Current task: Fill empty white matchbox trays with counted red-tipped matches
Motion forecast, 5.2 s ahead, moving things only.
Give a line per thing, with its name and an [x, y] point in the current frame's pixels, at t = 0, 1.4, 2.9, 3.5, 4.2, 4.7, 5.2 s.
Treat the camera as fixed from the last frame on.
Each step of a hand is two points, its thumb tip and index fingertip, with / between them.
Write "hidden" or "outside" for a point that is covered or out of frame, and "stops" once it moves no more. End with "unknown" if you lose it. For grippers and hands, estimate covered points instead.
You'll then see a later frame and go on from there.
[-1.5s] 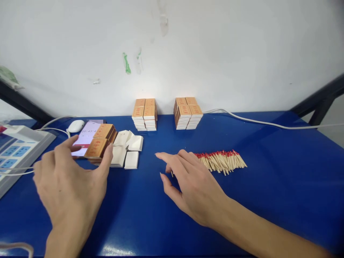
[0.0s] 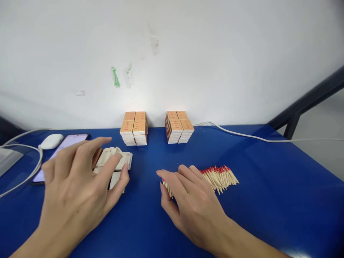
white matchbox tray: [126, 159] [126, 159] [136, 168] [152, 179] [147, 176] [154, 181] [149, 175]
white matchbox tray: [118, 182] [118, 182] [118, 182] [118, 182] [118, 182] [119, 172] [117, 169]
left hand: [121, 167]/[120, 159] [132, 173]/[130, 166] [127, 176]/[133, 167] [135, 198]/[149, 182] [127, 195]/[144, 178] [141, 197]/[152, 183] [136, 190]/[147, 177]
right hand: [166, 181]/[159, 174] [164, 186]/[157, 179] [164, 187]/[158, 179] [165, 186]/[159, 182] [170, 185]/[161, 182] stops

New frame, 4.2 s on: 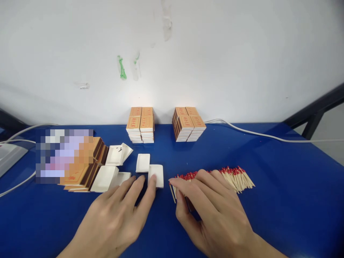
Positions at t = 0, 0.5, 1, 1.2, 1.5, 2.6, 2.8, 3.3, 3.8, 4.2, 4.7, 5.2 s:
white matchbox tray: [156, 176] [163, 181] [158, 174] [160, 175] [154, 184] [156, 195] [153, 192] [154, 199] [154, 199] [154, 199] [157, 201] [156, 204]
white matchbox tray: [122, 179] [126, 170] [125, 168] [128, 173] stops
red-tipped match: [173, 193] [173, 193] [173, 193] [173, 193] [173, 193] [173, 193] [173, 193] [173, 193] [173, 193] [173, 193] [167, 193] [161, 194]
left hand: [136, 196]/[153, 178] [150, 199]/[161, 183] [145, 191]/[156, 177] [143, 191]/[156, 180] [149, 195]/[155, 195] [162, 208]/[170, 196] [157, 199]/[157, 174] [158, 208]/[157, 181] [153, 236]/[159, 223] [157, 212]/[155, 185] [157, 209]/[158, 193] [157, 210]/[154, 196]
right hand: [182, 187]/[173, 184] [181, 189]/[172, 185] [180, 189]/[172, 186] [185, 180]/[177, 179] [196, 160]/[189, 158] [193, 171]/[183, 171] [185, 176]/[176, 178] [180, 189]/[176, 196] [191, 205]/[179, 194] [191, 208]/[177, 200] [181, 209]/[171, 196] [185, 199]/[177, 191]

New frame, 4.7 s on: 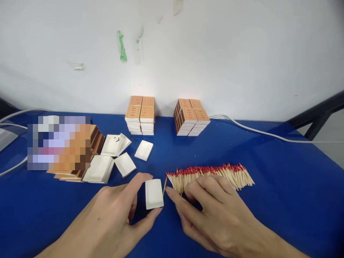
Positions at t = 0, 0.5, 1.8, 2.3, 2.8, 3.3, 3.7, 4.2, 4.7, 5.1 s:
white matchbox tray: [154, 194] [153, 197] [149, 198] [152, 201] [153, 198] [150, 194] [147, 189] stops
red-tipped match: hidden [169, 180] [160, 187] [161, 184] [163, 185] [162, 184] [162, 184] [162, 184] [165, 182] [162, 184]
left hand: [153, 203]/[155, 187] [154, 203]/[151, 189] [154, 206]/[144, 192] [153, 210]/[149, 196] [155, 206]/[154, 193] [153, 200]/[152, 187] [149, 197]/[147, 184] [150, 196]/[148, 182] stops
right hand: [179, 204]/[169, 190] [184, 194]/[176, 185] [175, 206]/[165, 191] [175, 201]/[162, 184] [176, 200]/[164, 183] [176, 201]/[161, 180] [173, 203]/[159, 185] [172, 197]/[160, 178] [175, 195]/[166, 175] [175, 199]/[165, 176]

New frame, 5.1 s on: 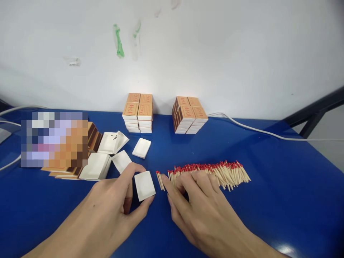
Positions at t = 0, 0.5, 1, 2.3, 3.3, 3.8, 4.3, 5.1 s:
red-tipped match: hidden hidden hidden [171, 180] [172, 181] [171, 181] [168, 179] [161, 182]
right hand: [172, 195]/[163, 173] [178, 194]/[169, 178] [174, 195]/[166, 177] [180, 191]/[172, 182] [181, 187]/[175, 180] [181, 188]/[174, 181] [177, 190]/[171, 180] [174, 194]/[165, 180]

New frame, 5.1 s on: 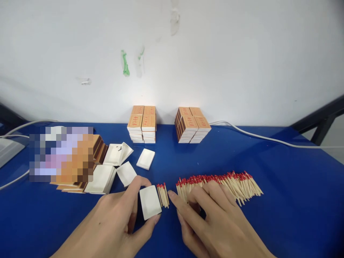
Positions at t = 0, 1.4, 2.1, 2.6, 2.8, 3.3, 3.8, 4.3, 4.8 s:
right hand: [181, 209]/[171, 193] [184, 206]/[173, 194] [188, 205]/[182, 201] [187, 206]/[177, 195] [191, 206]/[179, 195] [188, 206]/[176, 194] [185, 207]/[175, 196] [189, 202]/[178, 192] [184, 204]/[175, 190]

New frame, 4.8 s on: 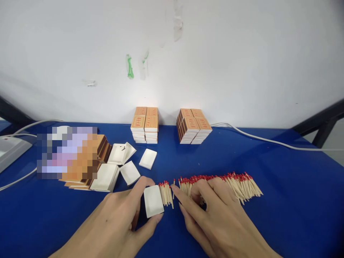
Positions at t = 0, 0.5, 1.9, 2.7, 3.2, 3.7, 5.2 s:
red-tipped match: hidden hidden [181, 190] [181, 190] [180, 188] [175, 188] [171, 192]
right hand: [185, 203]/[177, 189] [187, 208]/[173, 193] [191, 214]/[176, 210] [193, 201]/[184, 198] [190, 205]/[181, 199] [189, 203]/[182, 199] [186, 206]/[175, 192]

